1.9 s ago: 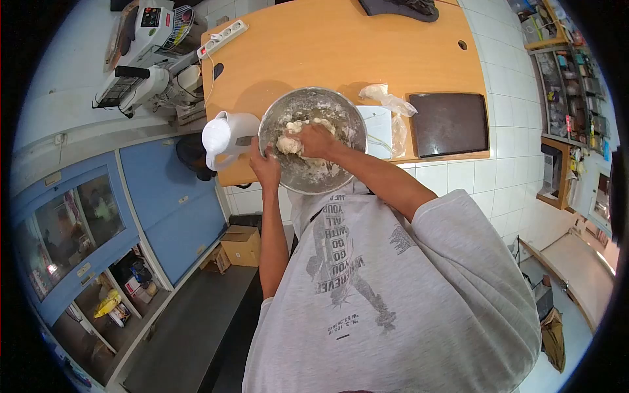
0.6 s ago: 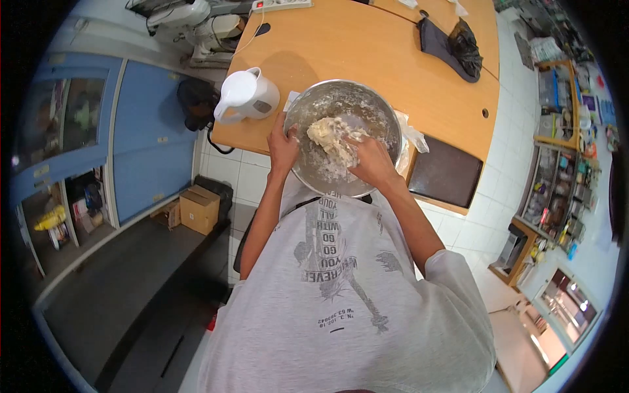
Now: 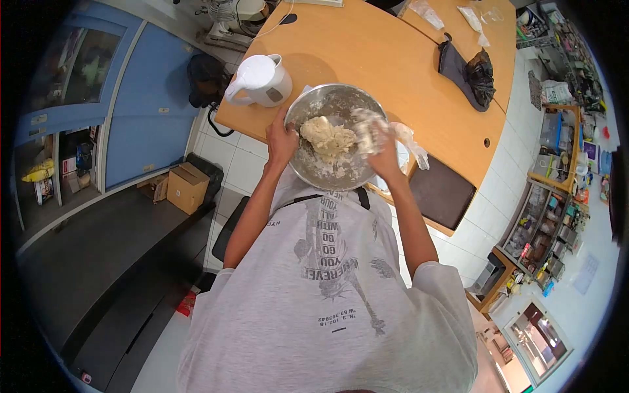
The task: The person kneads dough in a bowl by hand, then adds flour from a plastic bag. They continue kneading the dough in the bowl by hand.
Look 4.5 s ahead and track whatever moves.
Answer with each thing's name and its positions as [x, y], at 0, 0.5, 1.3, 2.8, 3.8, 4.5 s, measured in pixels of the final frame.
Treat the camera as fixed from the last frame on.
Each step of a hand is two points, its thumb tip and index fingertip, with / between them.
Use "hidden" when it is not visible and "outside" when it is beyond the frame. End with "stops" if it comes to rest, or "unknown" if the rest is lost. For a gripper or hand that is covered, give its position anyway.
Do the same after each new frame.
lump of dough: [327, 137] [330, 132] [327, 124] [337, 133] [333, 137] [332, 139]
right hand: [357, 135]/[360, 112] [326, 163]/[318, 142] [324, 139]/[314, 121] [343, 152]/[335, 132] [353, 157]/[346, 129] [323, 159]/[321, 128]

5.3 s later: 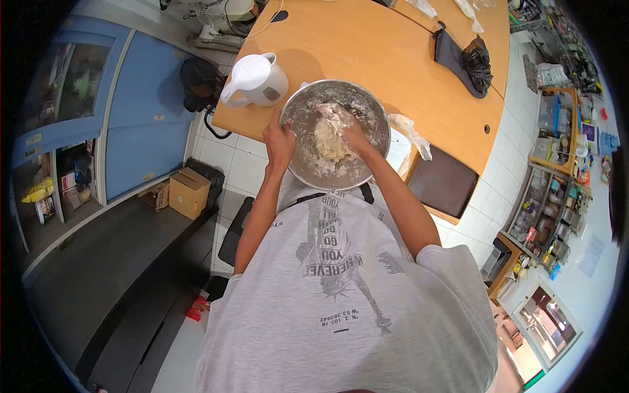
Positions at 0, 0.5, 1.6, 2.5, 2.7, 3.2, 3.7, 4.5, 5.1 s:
lump of dough: [331, 139] [334, 146] [330, 131] [334, 133] [334, 137] [341, 140] [329, 147] [330, 161] [334, 132]
right hand: [329, 116]/[326, 105] [345, 158]/[329, 131] [326, 138]/[331, 120] [318, 125]/[328, 100] [343, 101]/[336, 97] [362, 104]/[360, 96] [336, 157]/[328, 133] [340, 170]/[336, 148] [337, 125]/[341, 115]

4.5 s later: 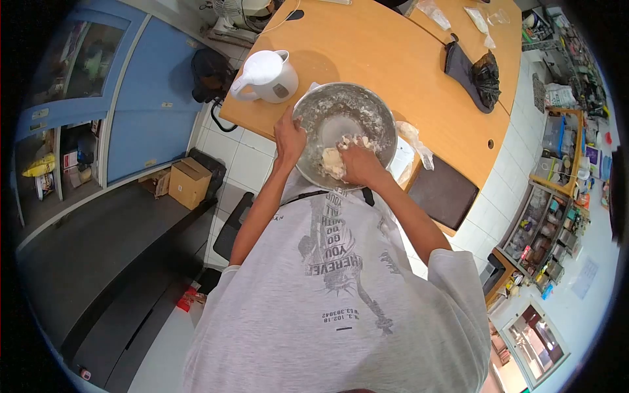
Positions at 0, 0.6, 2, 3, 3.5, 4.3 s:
lump of dough: [335, 161] [341, 134] [342, 138] [336, 129] [334, 129] [341, 126]
right hand: [344, 171]/[342, 149] [345, 127]/[350, 118] [359, 144]/[353, 111] [335, 166]/[326, 140] [340, 124]/[340, 97] [330, 149]/[320, 129]

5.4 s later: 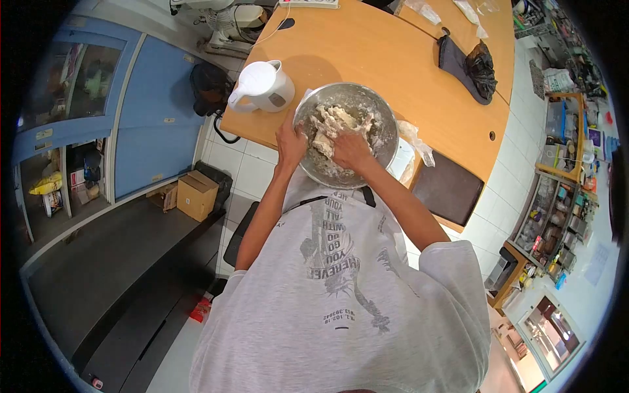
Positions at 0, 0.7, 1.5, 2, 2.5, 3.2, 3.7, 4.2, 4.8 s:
left hand: [299, 122]/[298, 109] [299, 125]/[296, 105] [300, 124]/[297, 112] [299, 125]/[298, 111] [303, 119]/[301, 104] [303, 119]/[303, 105] [306, 118]/[304, 106] [307, 118]/[309, 104] [308, 117]/[312, 102]
right hand: [336, 149]/[328, 132] [342, 147]/[329, 122] [348, 138]/[361, 108] [331, 150]/[322, 126] [336, 147]/[331, 125] [345, 161]/[339, 130] [356, 137]/[347, 113] [337, 151]/[333, 130] [338, 174]/[336, 153]

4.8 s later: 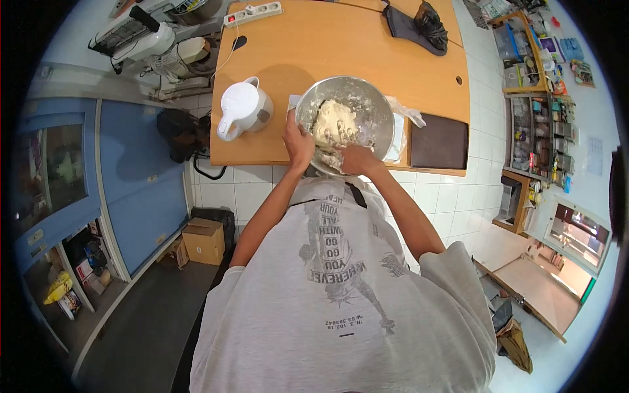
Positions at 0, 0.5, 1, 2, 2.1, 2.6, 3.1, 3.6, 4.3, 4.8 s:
right hand: [345, 164]/[334, 147] [349, 124]/[346, 104] [337, 136]/[326, 123] [321, 139]/[325, 109] [324, 140]/[327, 109] [342, 130]/[350, 103] [316, 140]/[321, 113] [346, 104]/[364, 86] [329, 110]/[344, 91] [318, 128]/[324, 106]

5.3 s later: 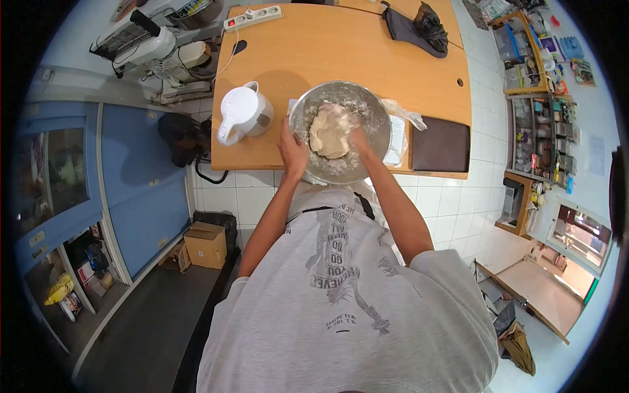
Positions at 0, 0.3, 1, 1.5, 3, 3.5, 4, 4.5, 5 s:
clear plastic bag of flour: [404, 113] [404, 113] [405, 111] [410, 97] [396, 149] [348, 181] [331, 178] [327, 178] [324, 178]
left hand: [297, 133]/[293, 116] [300, 131]/[297, 112] [404, 112]/[412, 102] [415, 87]/[416, 83] [430, 150]/[411, 135] [369, 178]/[357, 168] [344, 178]/[343, 169] [335, 169]/[339, 170] [334, 162]/[333, 159]
right hand: [331, 123]/[327, 107] [387, 101]/[361, 94] [481, 125]/[465, 108] [465, 117]/[448, 109] [403, 130]/[398, 106] [357, 93]/[330, 98] [356, 93]/[325, 90] [367, 99]/[337, 95] [364, 100]/[335, 95]

